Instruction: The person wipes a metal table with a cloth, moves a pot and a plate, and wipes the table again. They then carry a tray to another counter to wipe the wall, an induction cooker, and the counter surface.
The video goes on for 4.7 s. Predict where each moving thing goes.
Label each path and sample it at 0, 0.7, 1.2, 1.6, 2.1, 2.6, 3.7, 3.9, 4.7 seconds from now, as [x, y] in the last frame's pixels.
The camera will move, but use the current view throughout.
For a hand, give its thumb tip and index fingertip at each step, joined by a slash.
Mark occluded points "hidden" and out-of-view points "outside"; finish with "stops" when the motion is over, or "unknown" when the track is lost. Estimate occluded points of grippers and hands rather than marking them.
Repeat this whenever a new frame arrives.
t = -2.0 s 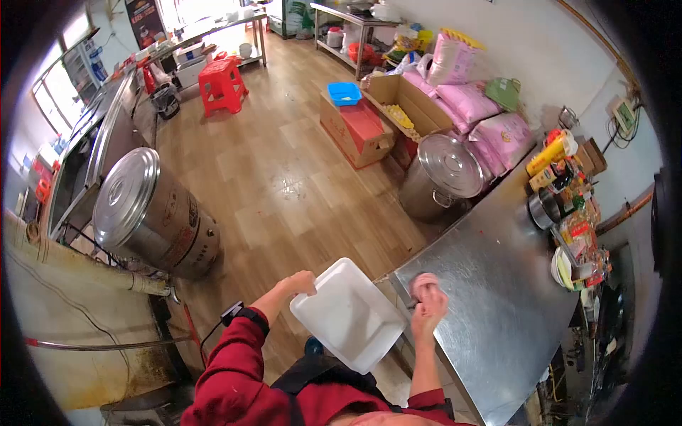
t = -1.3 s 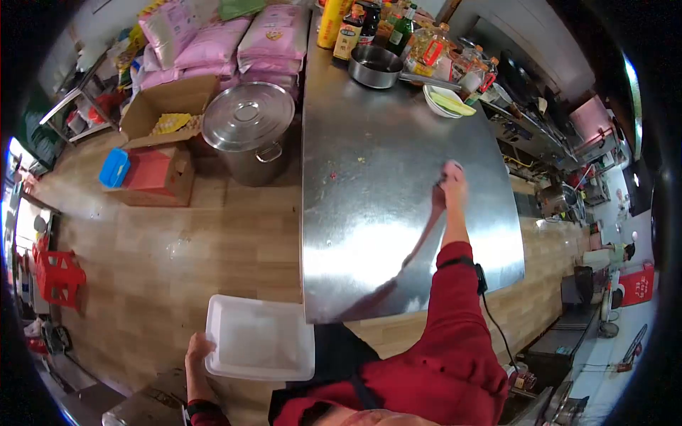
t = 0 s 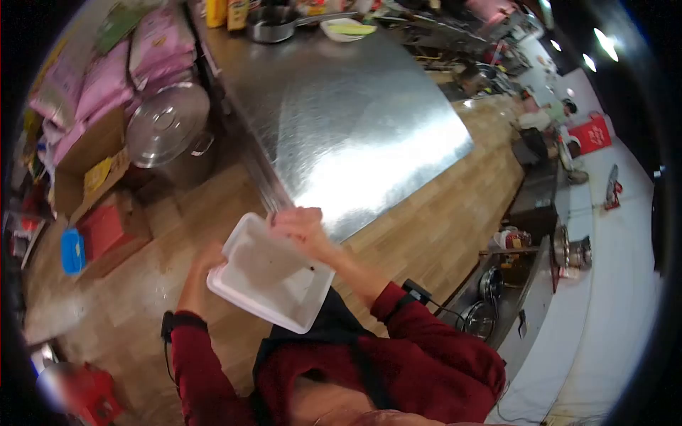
white plastic tray: [271, 273] [238, 232] [225, 191] [221, 168] [221, 160] [221, 177] [220, 151] [217, 157] [222, 150]
pink cleaning cloth: [292, 222] [307, 123] [331, 109] [372, 75] [315, 31] [299, 38] [238, 80] [291, 33] [239, 64]
left hand: [223, 263]/[225, 256] [194, 217]/[196, 214] [188, 171]/[192, 169] [187, 153]/[189, 154] [189, 150]/[191, 151] [184, 170]/[187, 171] [186, 141]/[188, 142] [184, 148]/[187, 149] [189, 144]/[191, 146]
right hand: [295, 228]/[276, 226] [320, 138]/[304, 126] [347, 114]/[343, 111] [374, 82]/[374, 74] [310, 36]/[312, 30] [290, 42]/[289, 37] [235, 83]/[230, 80] [298, 32]/[294, 30] [234, 73]/[228, 64]

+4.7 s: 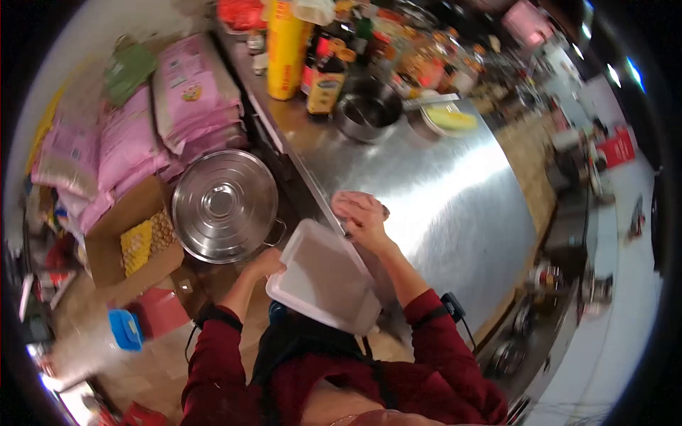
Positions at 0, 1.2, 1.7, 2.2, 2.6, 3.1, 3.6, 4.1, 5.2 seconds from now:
white plastic tray: [323, 277] [332, 332] [323, 312] [331, 323] [332, 357] [378, 413] [459, 390] [503, 372] [554, 377]
pink cleaning cloth: [356, 206] [461, 345] [490, 268] [426, 300] [452, 365] outside outside [504, 411] [543, 394]
left hand: [281, 270]/[281, 268] [290, 315]/[291, 312] [277, 292]/[276, 292] [303, 303]/[305, 305] [314, 334]/[317, 330] [373, 392]/[372, 389] [460, 371]/[459, 368] [510, 352]/[509, 351] [561, 352]/[559, 350]
right hand: [351, 219]/[341, 206] [456, 345]/[469, 338] [496, 262]/[497, 260] [405, 301]/[415, 291] [444, 362]/[455, 357] outside outside [509, 411]/[508, 408] [546, 395]/[543, 395]

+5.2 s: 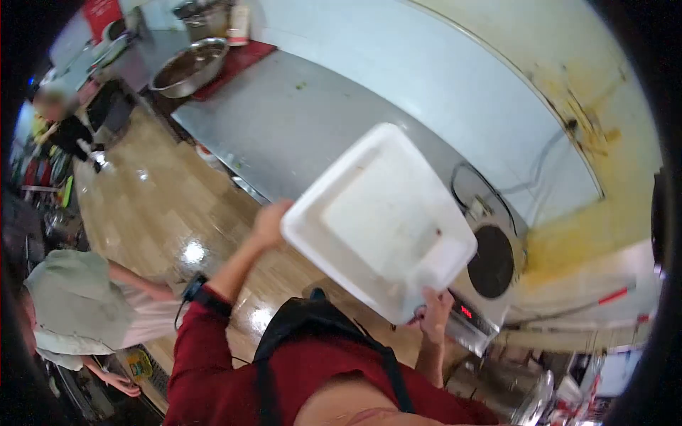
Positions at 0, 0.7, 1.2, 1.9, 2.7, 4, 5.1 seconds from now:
white plastic tray: [379, 222] [437, 212] [337, 151] [257, 104] [260, 67] [273, 80] [310, 121]
pink cleaning cloth: [422, 312] [442, 297] [352, 229] [268, 151] [227, 112] [224, 117] [327, 164]
black-handled cleaver: hidden [323, 177] [212, 162] [139, 140] [143, 80] [160, 73] hidden
left hand: [300, 221]/[297, 214] [308, 212]/[314, 192] [205, 205]/[203, 190] [139, 162]/[138, 156] [142, 89]/[141, 89] [157, 83]/[154, 84] [269, 93]/[281, 93]
right hand: [427, 290]/[425, 287] [456, 274]/[455, 269] [350, 209]/[362, 203] [274, 125]/[281, 128] [239, 89]/[248, 97] [244, 99]/[243, 105] [346, 157]/[342, 159]

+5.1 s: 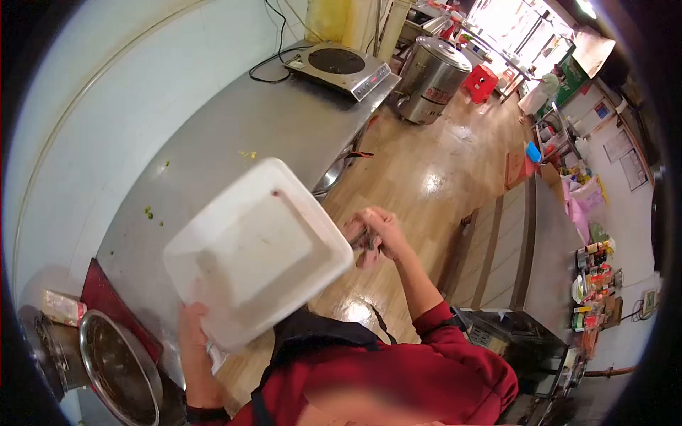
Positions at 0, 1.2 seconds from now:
white plastic tray: [257, 253] [212, 161]
pink cleaning cloth: [364, 239] [329, 96]
left hand: [206, 307]/[199, 289] [191, 211]/[179, 205]
right hand: [364, 215]/[356, 221] [320, 104]/[327, 92]

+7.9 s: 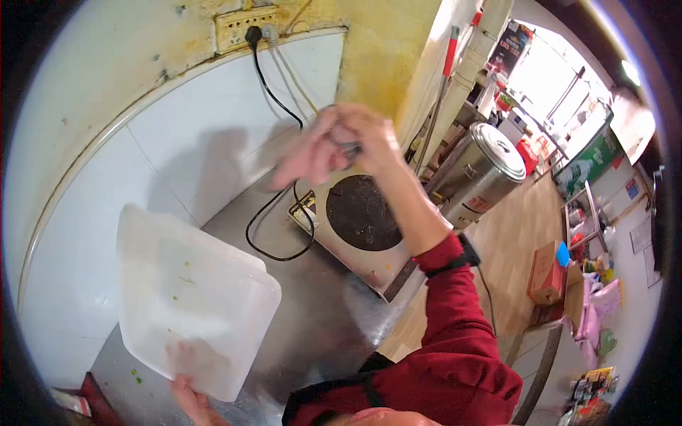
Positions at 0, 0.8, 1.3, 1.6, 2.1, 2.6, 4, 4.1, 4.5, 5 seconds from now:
white plastic tray: hidden [194, 286] [187, 348] [203, 371] [221, 370] [224, 349] [243, 353] [245, 356] [245, 357] [260, 348]
pink cleaning cloth: [315, 151] [431, 129] [397, 94] [348, 65] [326, 82] [327, 77] [319, 144] [331, 143] [371, 131] [404, 186]
right hand: [342, 119]/[333, 114] [439, 98]/[435, 99] [407, 71]/[404, 69] [342, 56]/[342, 57] [322, 74]/[324, 74] [321, 72]/[323, 71] [319, 145]/[317, 141] [327, 143]/[328, 142] [373, 123]/[372, 124] [406, 187]/[398, 183]

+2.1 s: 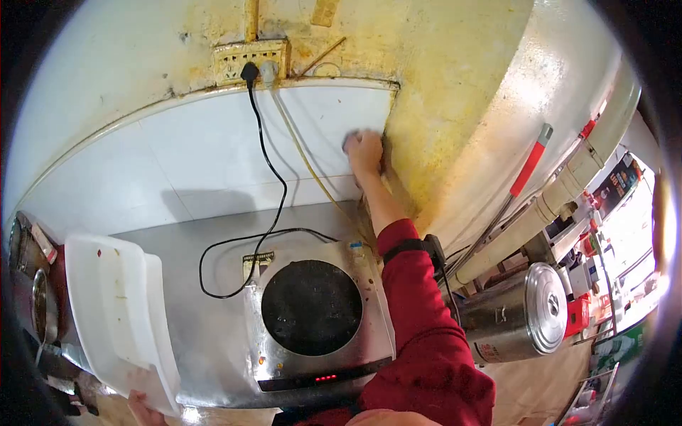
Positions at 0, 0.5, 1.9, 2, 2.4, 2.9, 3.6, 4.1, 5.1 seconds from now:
white plastic tray: [119, 317] [132, 309] [143, 323] [141, 325] [133, 324] [147, 329] [203, 368] [237, 420] [215, 392]
pink cleaning cloth: [356, 147] [355, 142] [337, 210] [349, 214] [370, 227] [388, 302] [340, 411] [358, 422] outside
left hand: [137, 386]/[136, 371] [143, 384]/[139, 368] [149, 390]/[150, 379] [152, 393]/[150, 380] [152, 399]/[150, 381] [162, 398]/[158, 380] outside/[184, 410] outside outside
right hand: [354, 136]/[358, 136] [350, 132]/[354, 132] [335, 210]/[337, 206] [344, 213]/[348, 211] [375, 219]/[376, 219] [390, 305]/[384, 296] [352, 411]/[350, 406] [359, 418]/[359, 412] outside

